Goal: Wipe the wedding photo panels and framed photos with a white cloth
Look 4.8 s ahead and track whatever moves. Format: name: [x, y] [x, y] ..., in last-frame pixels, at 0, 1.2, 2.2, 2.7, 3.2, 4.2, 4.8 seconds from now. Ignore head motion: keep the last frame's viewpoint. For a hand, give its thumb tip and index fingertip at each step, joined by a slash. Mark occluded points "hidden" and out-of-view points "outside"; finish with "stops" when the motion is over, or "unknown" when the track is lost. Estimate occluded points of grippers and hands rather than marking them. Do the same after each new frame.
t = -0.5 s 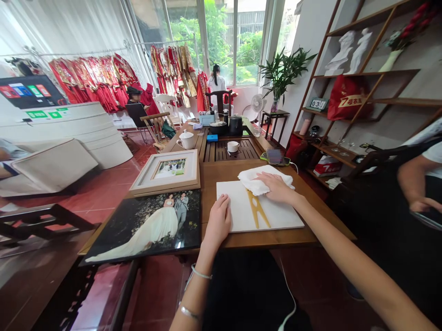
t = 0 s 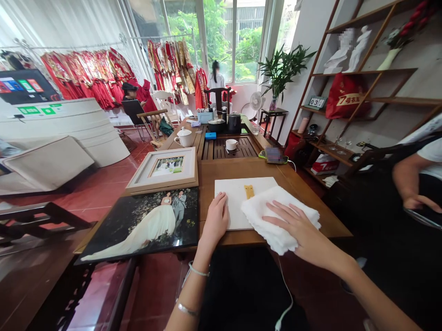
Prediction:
white cloth: [280, 217] [270, 208] [267, 220] [252, 183] [266, 220] [261, 221] [267, 179]
right hand: [289, 236]/[262, 219] [281, 227]/[254, 210] [279, 240]/[252, 226] [252, 199]/[235, 183] [277, 244]/[240, 220] [269, 247]/[233, 225] [266, 193]/[250, 179]

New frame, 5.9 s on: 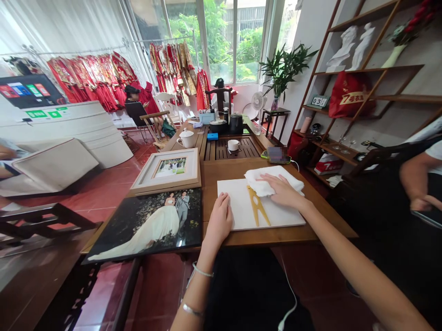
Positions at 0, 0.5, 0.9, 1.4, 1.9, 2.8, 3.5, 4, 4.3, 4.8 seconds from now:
white cloth: [274, 181] [287, 214] [274, 191] [261, 193] [269, 206] [268, 216] [247, 187] [265, 223] [278, 207] [267, 182]
right hand: [274, 196]/[257, 182] [290, 235]/[262, 209] [272, 205]/[254, 188] [263, 213]/[242, 194] [271, 224]/[247, 203] [274, 239]/[246, 221] [242, 200]/[227, 187] [273, 251]/[237, 231] [285, 230]/[255, 209] [271, 198]/[251, 185]

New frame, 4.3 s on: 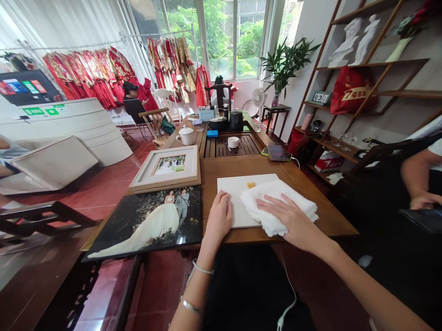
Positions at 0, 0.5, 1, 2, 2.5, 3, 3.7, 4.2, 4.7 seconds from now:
white cloth: [278, 205] [268, 180] [288, 221] [273, 201] [274, 196] [263, 196] [266, 180] [267, 210] [272, 187]
right hand: [286, 228]/[255, 207] [272, 196]/[252, 183] [302, 243]/[267, 225] [279, 222]/[254, 203] [277, 214]/[256, 198] [269, 217]/[245, 201] [269, 197]/[249, 184] [278, 232]/[248, 219] [279, 204]/[256, 190]

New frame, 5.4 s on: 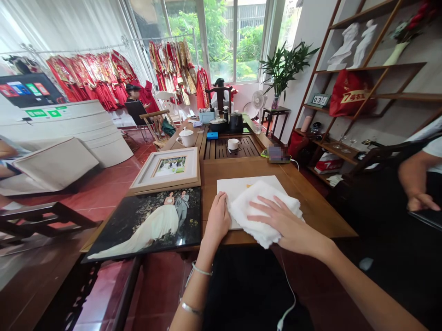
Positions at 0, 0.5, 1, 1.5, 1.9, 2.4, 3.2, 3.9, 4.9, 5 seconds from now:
white cloth: [265, 211] [262, 187] [262, 209] [261, 192] [248, 191] [270, 217] [277, 200] [271, 184] [276, 196] [273, 191]
left hand: [225, 203]/[229, 195] [224, 205]/[229, 195] [224, 203]/[227, 191] [224, 204]/[230, 196] [229, 201]/[225, 186] [229, 202]/[231, 194] stops
right hand: [277, 231]/[248, 220] [266, 204]/[244, 189] [272, 232]/[238, 215] [265, 211]/[240, 195] [251, 209]/[226, 197] [286, 236]/[254, 225] [288, 220]/[260, 203] [276, 200]/[255, 186] [287, 219]/[260, 200] [280, 209]/[256, 193]

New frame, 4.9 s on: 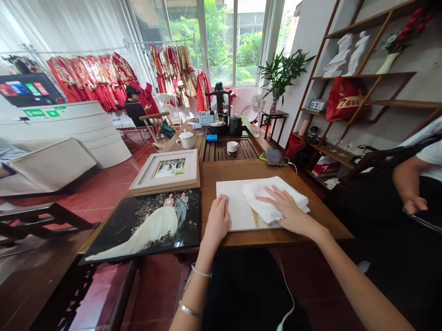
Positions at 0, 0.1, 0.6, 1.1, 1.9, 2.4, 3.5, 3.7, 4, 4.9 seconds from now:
white cloth: [274, 199] [272, 193] [258, 193] [268, 214] [260, 203] [260, 197] [264, 215] [256, 194] [244, 192] [265, 189]
left hand: [225, 207]/[230, 198] [225, 207]/[230, 198] [226, 206]/[230, 198] [226, 206]/[231, 198] [226, 206]/[230, 198] [225, 206]/[229, 198] [227, 202]/[229, 194] [226, 202]/[228, 193] [227, 202]/[222, 188] [229, 207]/[232, 199]
right hand: [286, 221]/[258, 202] [278, 211]/[254, 195] [265, 212]/[241, 198] [280, 231]/[252, 219] [269, 223]/[242, 209] [269, 215]/[244, 201] [279, 236]/[247, 224] [263, 213]/[240, 199] [247, 210]/[225, 198] [271, 202]/[258, 184]

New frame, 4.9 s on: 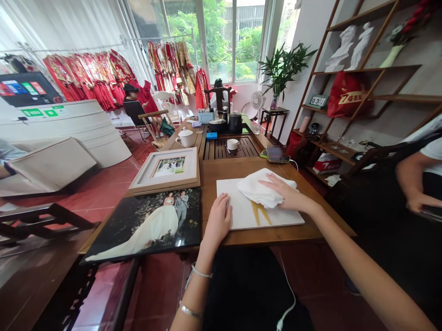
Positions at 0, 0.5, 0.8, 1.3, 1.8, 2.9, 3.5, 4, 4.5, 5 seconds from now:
white cloth: [266, 188] [272, 195] [285, 226] [267, 184] [275, 214] [273, 211] [257, 185] [257, 201] [265, 204] [249, 188]
right hand: [273, 201]/[259, 183] [277, 210]/[261, 194] [292, 241]/[272, 221] [270, 198]/[255, 181] [283, 232]/[256, 210] [282, 234]/[254, 211] [256, 200]/[242, 184] [263, 226]/[238, 204] [272, 224]/[247, 205] [241, 205]/[232, 188]

